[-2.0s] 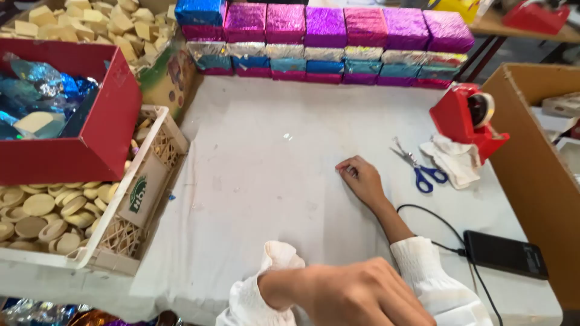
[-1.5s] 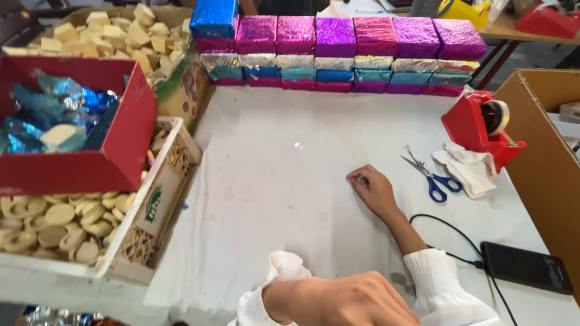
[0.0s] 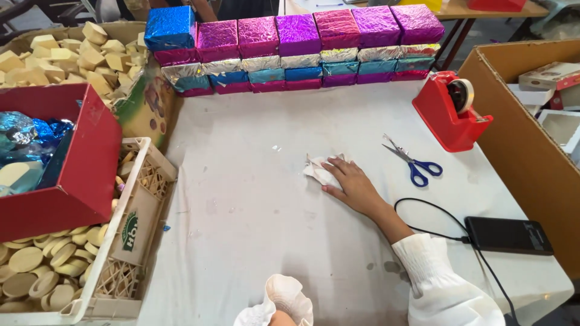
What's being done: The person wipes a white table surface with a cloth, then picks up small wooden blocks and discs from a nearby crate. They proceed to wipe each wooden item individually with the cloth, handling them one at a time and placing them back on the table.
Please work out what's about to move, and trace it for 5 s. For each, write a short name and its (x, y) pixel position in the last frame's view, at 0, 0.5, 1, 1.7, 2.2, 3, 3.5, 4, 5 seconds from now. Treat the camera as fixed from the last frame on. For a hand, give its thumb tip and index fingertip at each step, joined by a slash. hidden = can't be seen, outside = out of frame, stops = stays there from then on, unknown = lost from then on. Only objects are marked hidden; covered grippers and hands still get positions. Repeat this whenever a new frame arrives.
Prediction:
white cloth: (324, 171) (322, 172) (302, 175) (291, 158) (288, 158) (294, 155) (292, 153) (294, 152) (298, 145)
left hand: (322, 156)/(310, 138) (291, 124)/(276, 115) (174, 50)/(152, 48) (136, 102)/(123, 102) (87, 89)/(62, 78) (82, 93)/(57, 84) (95, 112)/(79, 108) (87, 96)/(77, 85) (76, 106)/(80, 103)
right hand: (325, 189)/(325, 163) (323, 194)/(325, 163) (321, 201)/(320, 172) (319, 198)/(319, 168) (315, 197)/(315, 169) stops

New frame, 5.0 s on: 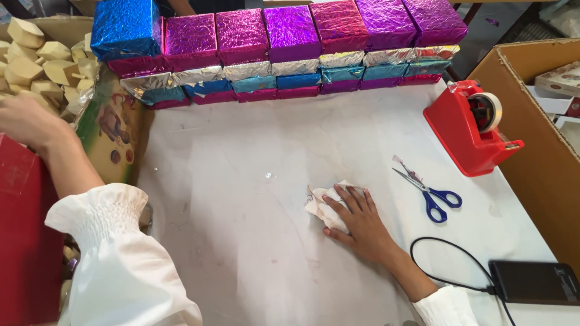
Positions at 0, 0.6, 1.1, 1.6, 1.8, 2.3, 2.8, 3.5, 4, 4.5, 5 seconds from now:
white cloth: (326, 205) (329, 206) (333, 207) (332, 209) (330, 208) (331, 205) (329, 206) (330, 202) (333, 198) (334, 200) (388, 178)
wooden block with peg: hidden (89, 74) (361, 172) (374, 167) stops
wooden block with peg: hidden hidden hidden hidden hidden hidden hidden hidden hidden (106, 74) (367, 242)
left hand: (21, 119)/(27, 114) (104, 75)/(102, 74) (139, 67)/(119, 53) (75, 115)/(50, 113) (40, 118)/(27, 106) (58, 114)/(6, 101) (47, 97)/(39, 97) (80, 111)/(52, 95) (81, 115)/(70, 100) (131, 78)/(126, 74) (325, 200)/(313, 177)
right hand: (326, 231)/(327, 196) (330, 229)/(330, 195) (335, 231)/(341, 191) (334, 232)/(336, 196) (333, 233)/(334, 197) (332, 232)/(334, 196) (330, 232)/(333, 196) (332, 227)/(334, 191) (333, 225)/(335, 189) (339, 222)/(339, 191) (397, 186)/(397, 177)

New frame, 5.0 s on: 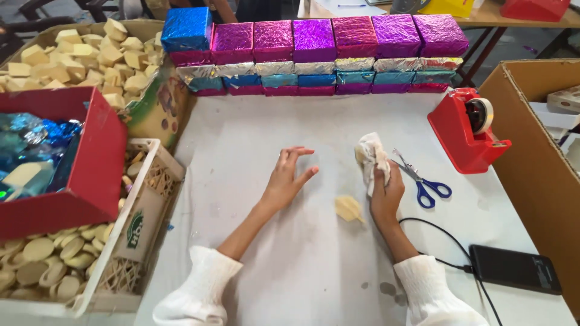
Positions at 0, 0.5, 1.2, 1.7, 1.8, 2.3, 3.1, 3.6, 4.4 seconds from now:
white cloth: (373, 159) (382, 151) (374, 156) (378, 162) (367, 169) (367, 172) (369, 171) (368, 176) (357, 175)
wooden block with peg: (360, 155) (360, 155) (360, 156) (355, 180) (347, 188) (357, 189) (354, 188) (350, 190) (348, 192)
wooden block with peg: (348, 208) (366, 218) (350, 204) (343, 200) (341, 199) (344, 202) (340, 201) (338, 202) (343, 201)
left hand: (317, 169)/(310, 152) (374, 230)/(365, 206) (357, 211)/(347, 199) (350, 206)/(341, 192) (345, 201)/(342, 191) (352, 206)/(337, 184) (349, 206)/(333, 182) (353, 209)/(334, 183) (356, 207)/(337, 182)
right hand: (379, 166)/(382, 160) (385, 158)/(386, 154) (372, 163)/(381, 154) (376, 170)/(381, 160) (368, 178)/(372, 165) (372, 179)/(373, 167) (369, 179)/(375, 169) (368, 182)/(373, 172) (361, 181)/(363, 170)

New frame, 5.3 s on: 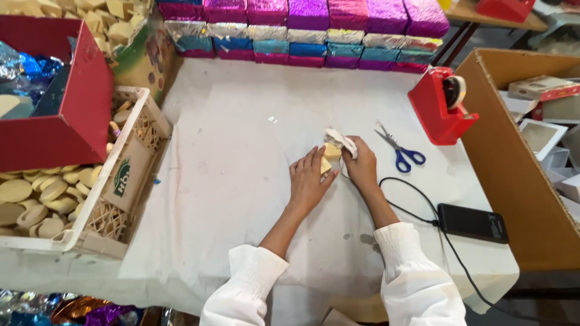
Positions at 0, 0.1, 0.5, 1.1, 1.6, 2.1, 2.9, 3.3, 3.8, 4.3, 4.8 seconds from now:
white cloth: (342, 141) (343, 142) (348, 143) (341, 146) (341, 143) (336, 147) (343, 133) (337, 135) (367, 133) (339, 136) (348, 132)
wooden block with peg: (325, 165) (325, 166) (325, 164) (326, 167) (323, 162) (319, 155) (338, 152) (341, 150) (344, 147) (337, 152) (339, 146)
left hand: (336, 171)/(322, 146) (336, 172)/(322, 147) (337, 170)/(320, 145) (332, 177)/(321, 156) (336, 174)/(311, 146) (318, 167)/(307, 152) (337, 164)/(330, 165) (330, 160)/(328, 160) (330, 157)/(330, 159) (337, 165)/(333, 162) (336, 160)/(330, 166)
right hand: (343, 149)/(346, 139) (344, 147)/(347, 137) (348, 147)/(353, 138) (341, 151)/(343, 142) (341, 145)/(344, 133) (337, 151)/(336, 140) (350, 131)/(347, 135) (330, 145)/(338, 135) (382, 129)/(366, 122) (338, 139)/(341, 137) (384, 134)/(346, 124)

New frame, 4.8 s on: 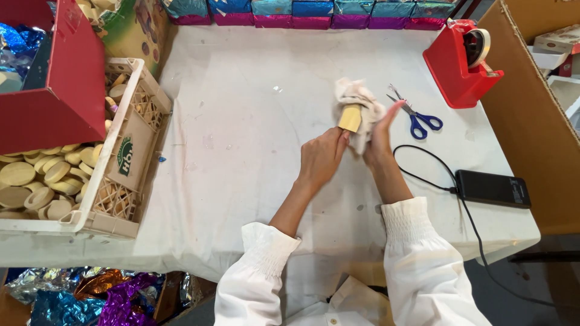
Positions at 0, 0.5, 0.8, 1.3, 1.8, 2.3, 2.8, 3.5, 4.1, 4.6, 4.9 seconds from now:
white cloth: (360, 102) (366, 104) (347, 100) (371, 101) (350, 106) (389, 110) (358, 118) (387, 118) (361, 113) (356, 107) (368, 116)
wooden block with peg: (350, 118) (356, 124) (346, 128) (357, 134) (338, 119) (357, 133) (355, 131) (356, 133) (350, 121) (344, 116) (354, 127)
left hand: (347, 134)/(341, 140) (348, 137)/(342, 141) (341, 128)/(337, 131) (351, 137)/(345, 143) (336, 125)/(342, 139) (344, 129)/(347, 145) (346, 134)/(346, 147) (344, 133)/(343, 147) (344, 133)/(345, 140) (337, 129)/(340, 136) (348, 137)/(349, 145)
right hand: (400, 102)/(357, 93) (377, 97)/(365, 98) (359, 107)/(351, 96) (387, 94)/(376, 95) (347, 110)/(350, 102) (407, 96)/(392, 99) (363, 108)/(355, 110) (410, 95)/(392, 98) (361, 104)/(357, 101) (357, 108)/(354, 92) (373, 101)/(361, 108)

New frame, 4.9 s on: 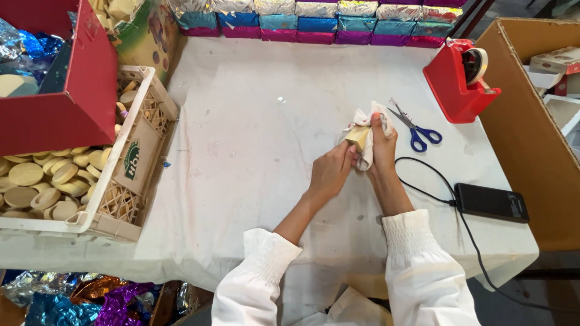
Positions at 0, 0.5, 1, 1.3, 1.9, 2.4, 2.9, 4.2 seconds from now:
white cloth: (372, 127) (365, 113) (372, 134) (386, 124) (375, 123) (350, 129) (387, 131) (360, 128)
wooden block with peg: (358, 137) (353, 127) (363, 140) (355, 127) (363, 137) (344, 139) (364, 141) (350, 135)
left hand: (352, 147)/(352, 154) (347, 141)/(345, 144) (358, 154)/(355, 154) (343, 141)/(348, 143) (356, 150)/(356, 156) (339, 139)/(345, 153) (350, 145)/(354, 157) (345, 145)/(347, 150)
right hand: (377, 113)/(365, 119) (378, 114)/(360, 102) (387, 111)/(374, 116) (413, 109)/(388, 102) (385, 109)/(374, 114) (352, 121)/(346, 118) (408, 113)/(391, 112) (358, 119)/(356, 118)

